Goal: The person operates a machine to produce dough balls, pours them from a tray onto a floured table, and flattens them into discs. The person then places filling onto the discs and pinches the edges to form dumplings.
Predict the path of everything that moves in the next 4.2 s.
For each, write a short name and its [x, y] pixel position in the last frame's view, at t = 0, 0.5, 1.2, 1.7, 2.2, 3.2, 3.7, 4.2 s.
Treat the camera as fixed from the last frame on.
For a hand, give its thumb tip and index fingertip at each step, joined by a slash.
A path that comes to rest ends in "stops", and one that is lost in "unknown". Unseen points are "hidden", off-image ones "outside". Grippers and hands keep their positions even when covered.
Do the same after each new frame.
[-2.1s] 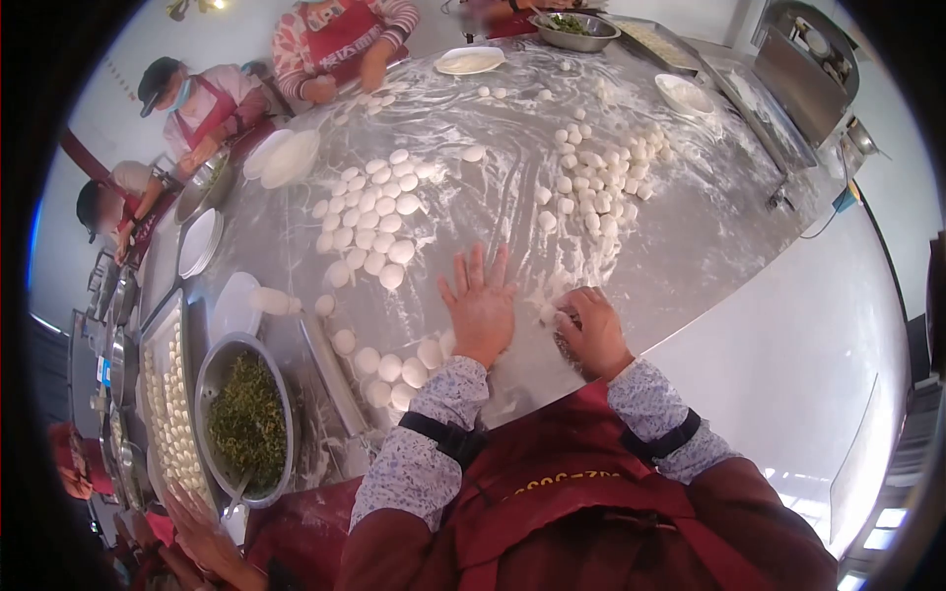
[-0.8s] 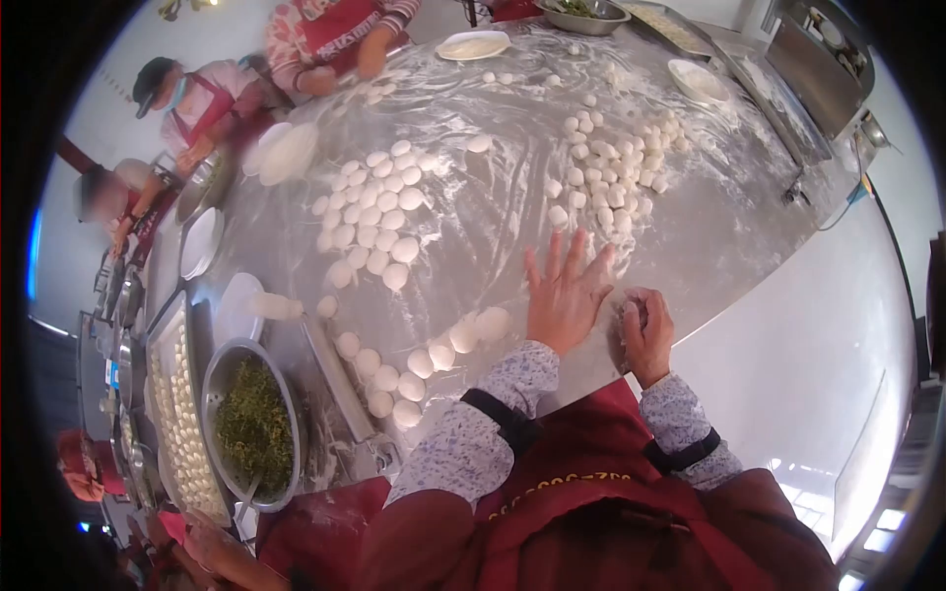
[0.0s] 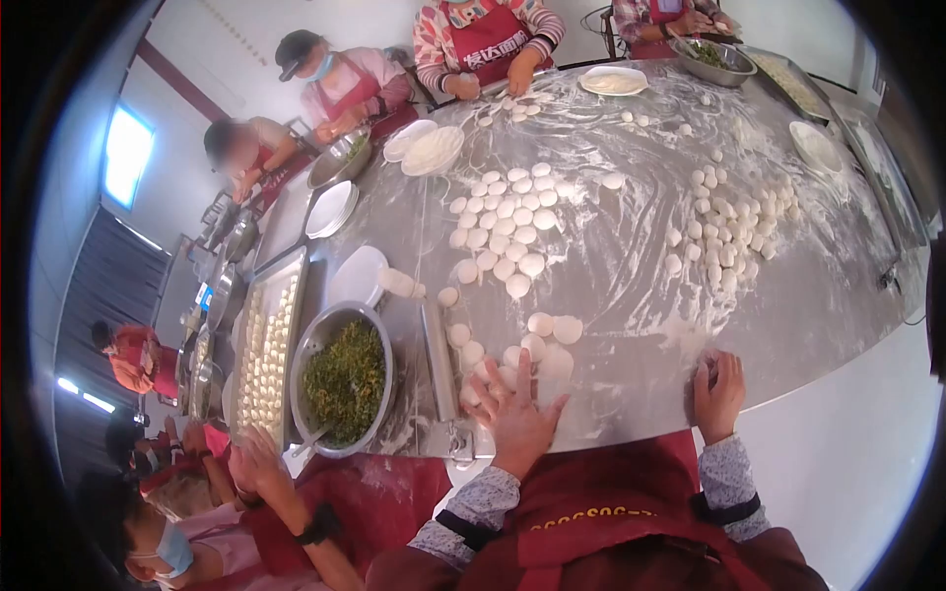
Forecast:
white dough piece: hidden hidden [679, 345] [560, 378] [537, 387] [475, 399] stops
white dough piece: hidden hidden hidden [581, 389] [571, 396] hidden hidden [483, 378]
left hand: [564, 398]/[523, 352] [594, 200]/[563, 171] [660, 360]/[686, 326] [561, 381]/[566, 362] [541, 383]/[543, 365] [603, 325]/[597, 274] [570, 335]/[567, 297] [615, 349]/[616, 310]
right hand: [705, 368]/[710, 356] [703, 373]/[706, 360] [698, 373]/[712, 344] [608, 404]/[612, 362] [608, 381]/[613, 358] [648, 364]/[654, 343] [588, 395]/[594, 375] [642, 361]/[649, 337]

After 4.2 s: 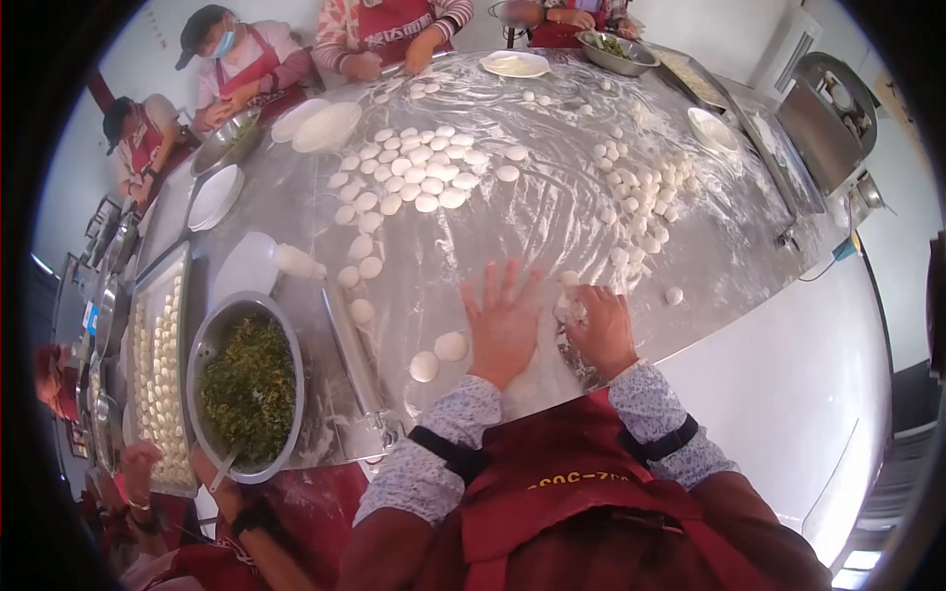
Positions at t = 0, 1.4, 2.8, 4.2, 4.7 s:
left hand: [539, 311]/[536, 271] [582, 299]/[586, 261] [565, 283]/[565, 238] [603, 310]/[609, 270] [591, 279]/[592, 233]
right hand: [569, 319]/[574, 294] [608, 319]/[612, 294] [570, 323]/[568, 309] [615, 276]/[618, 255] [602, 305]/[601, 289]

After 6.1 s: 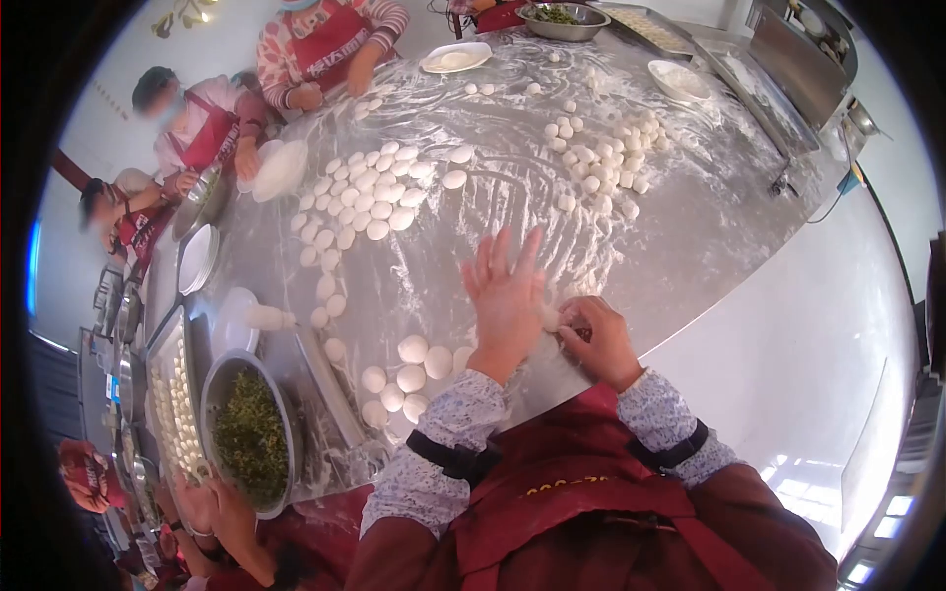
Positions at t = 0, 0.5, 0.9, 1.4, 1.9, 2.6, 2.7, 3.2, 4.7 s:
white dough piece: [548, 318] [523, 333] [502, 346] [476, 361] hidden hidden hidden hidden hidden
left hand: [540, 277]/[536, 234] [590, 298]/[592, 258] [536, 297]/[533, 257] [615, 314]/[616, 271] [451, 395]/[401, 357] [490, 230]/[450, 195] [476, 279]/[442, 236] [454, 294]/[432, 254] [489, 337]/[491, 306]
right hand: [566, 327]/[570, 311] [629, 229]/[633, 207] [576, 334]/[572, 318] [636, 298]/[634, 280] [625, 301]/[627, 282] [624, 304]/[625, 289] [623, 306]/[625, 291] [665, 239]/[661, 227] [530, 339]/[518, 310]

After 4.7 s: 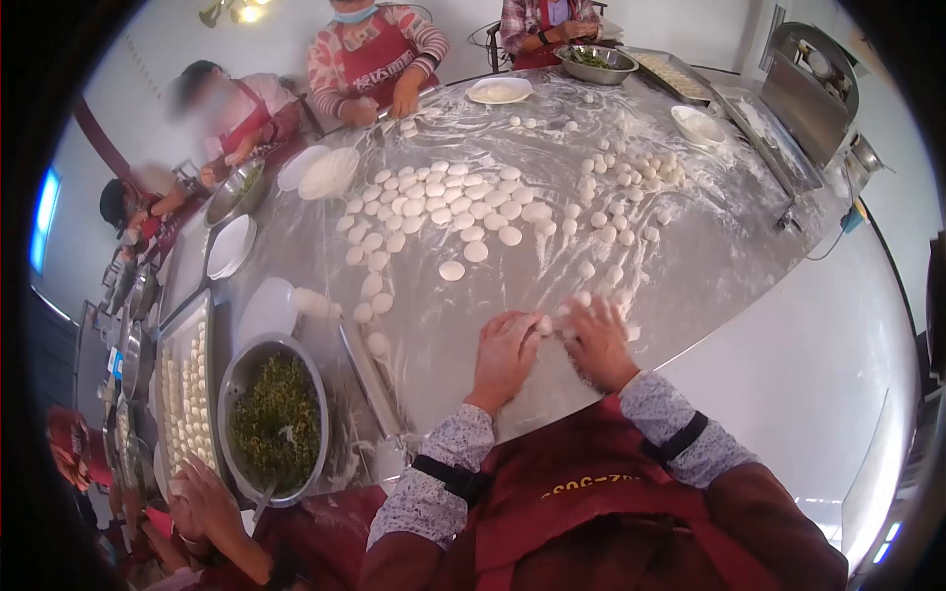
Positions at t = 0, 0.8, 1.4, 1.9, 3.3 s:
white dough piece: [542, 325] [510, 373] stops
white dough piece: hidden [552, 367] [531, 369] hidden [458, 389]
left hand: [533, 338]/[536, 311] [500, 338]/[491, 316] [501, 334]/[491, 297] [552, 334]/[545, 298] [561, 329]/[557, 291]
right hand: [566, 344]/[558, 318] [552, 375]/[551, 354] [535, 380]/[534, 355] [577, 325]/[574, 301] [583, 351]/[587, 329]

